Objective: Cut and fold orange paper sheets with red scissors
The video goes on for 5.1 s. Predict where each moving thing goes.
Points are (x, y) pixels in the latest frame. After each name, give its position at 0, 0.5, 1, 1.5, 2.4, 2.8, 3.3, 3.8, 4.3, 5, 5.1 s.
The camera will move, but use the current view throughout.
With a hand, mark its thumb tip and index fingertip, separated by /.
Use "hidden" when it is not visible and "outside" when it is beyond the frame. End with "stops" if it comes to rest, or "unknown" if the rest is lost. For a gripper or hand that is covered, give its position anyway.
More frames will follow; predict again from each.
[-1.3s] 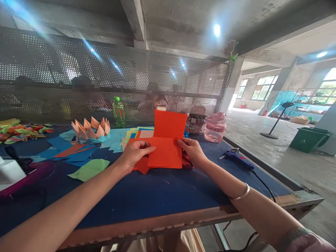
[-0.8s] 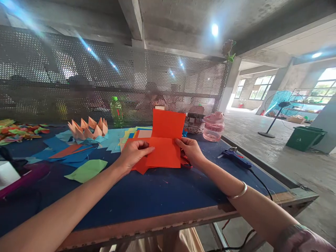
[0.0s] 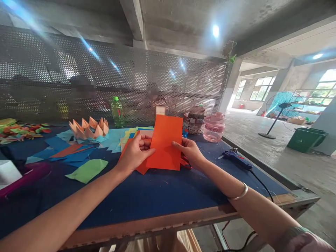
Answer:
orange paper sheets: (165, 143) (167, 143) (166, 144) (165, 145) (166, 146) (166, 146) (167, 146) (167, 146) (164, 145) (144, 133) (143, 133)
red-handled scissors: (185, 162) (185, 162) hidden hidden hidden hidden hidden hidden hidden (183, 156) (183, 156)
left hand: (157, 149)/(152, 140) (160, 149)/(160, 144) (164, 154)/(163, 156) (165, 158)/(167, 155) (162, 151)/(166, 152) (164, 153)/(168, 154) (166, 157)/(170, 154) (167, 157)/(169, 152) (167, 157)/(168, 150) (149, 139)/(150, 134) (149, 139)/(150, 134)
right hand: (172, 143)/(171, 141) (170, 148)/(170, 143) (170, 151)/(169, 144) (169, 151)/(167, 146) (168, 150)/(165, 148) (168, 150)/(166, 148) (169, 151)/(167, 148) (168, 150)/(167, 148) (171, 143)/(172, 151) (185, 158)/(185, 155) (184, 160)/(183, 153)

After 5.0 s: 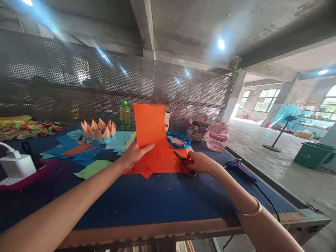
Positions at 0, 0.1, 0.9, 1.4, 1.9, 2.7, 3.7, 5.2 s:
orange paper sheets: (151, 137) (150, 137) (140, 132) (139, 130) (138, 129) (143, 131) (143, 130) (146, 131)
red-handled scissors: (186, 162) (186, 162) (178, 157) (177, 159) (175, 161) stops
left hand: (156, 144)/(157, 139) (156, 143)/(156, 139) (148, 136)/(147, 132) (147, 135)/(148, 132) (148, 133)/(148, 133) (153, 137)/(153, 135) (154, 137)/(154, 136) (155, 139)/(155, 136)
right hand: (188, 165)/(189, 162) (187, 167)/(186, 160) (174, 153)/(173, 158) (177, 149)/(168, 159) (170, 160)/(168, 162) (169, 161)/(167, 166) stops

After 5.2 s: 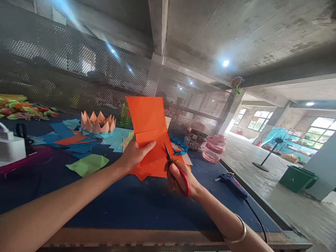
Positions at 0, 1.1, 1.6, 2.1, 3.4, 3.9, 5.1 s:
orange paper sheets: (150, 132) (152, 134) (152, 135) (156, 137) (158, 141) (158, 141) (162, 145)
left hand: (157, 141)/(156, 138) (159, 143)/(160, 140) (159, 144)/(160, 140) (162, 147)/(162, 143) (165, 150)/(165, 146) (165, 151)/(165, 145) (169, 156)/(167, 149)

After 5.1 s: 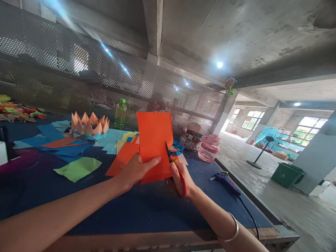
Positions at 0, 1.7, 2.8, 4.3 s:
orange paper sheets: (156, 146) (156, 149) (153, 144) (153, 154)
red-handled scissors: (173, 167) (174, 167) (171, 166) (169, 174)
right hand: (169, 162)/(168, 175) (162, 165)/(166, 174) (164, 162)/(164, 173) (159, 175)/(170, 181)

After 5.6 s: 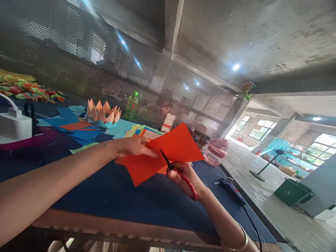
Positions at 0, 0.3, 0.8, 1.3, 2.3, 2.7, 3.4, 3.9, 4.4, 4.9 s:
orange paper sheets: (162, 153) (161, 153) (162, 157) (162, 159) (163, 161) (161, 164) (159, 168) (158, 168) (156, 172) (145, 173)
left hand: (162, 157)/(162, 158) (162, 157)/(161, 159) (163, 161)/(164, 162) (162, 161)/(164, 164) (164, 164)/(165, 167) (164, 167)/(164, 169) (164, 170)/(165, 171) (165, 171)/(166, 173) (165, 173)/(167, 174) (163, 169)/(162, 170)
right hand: (169, 173)/(173, 179) (167, 174)/(173, 179) (168, 177)/(171, 180) (168, 177)/(171, 178) (167, 180)/(171, 179) (166, 181)/(172, 180) (165, 182)/(172, 181) (165, 183)/(171, 180) (166, 180)/(169, 182) unknown

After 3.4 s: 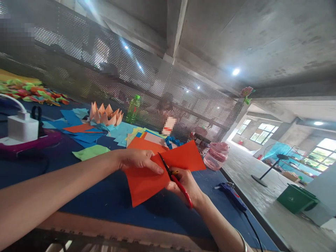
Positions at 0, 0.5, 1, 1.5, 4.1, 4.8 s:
orange paper sheets: (160, 171) (159, 172) (157, 175) (146, 176) (145, 152) (143, 152)
red-handled scissors: (174, 178) (174, 178) (173, 178) hidden (192, 187) (192, 187)
small orange paper piece: hidden hidden hidden (184, 162) (184, 162) (197, 147)
left hand: (165, 173)/(166, 174) (165, 174)/(166, 176) (166, 176)/(167, 178) (164, 172)/(163, 173) (157, 144)/(156, 145) (154, 140)/(151, 140)

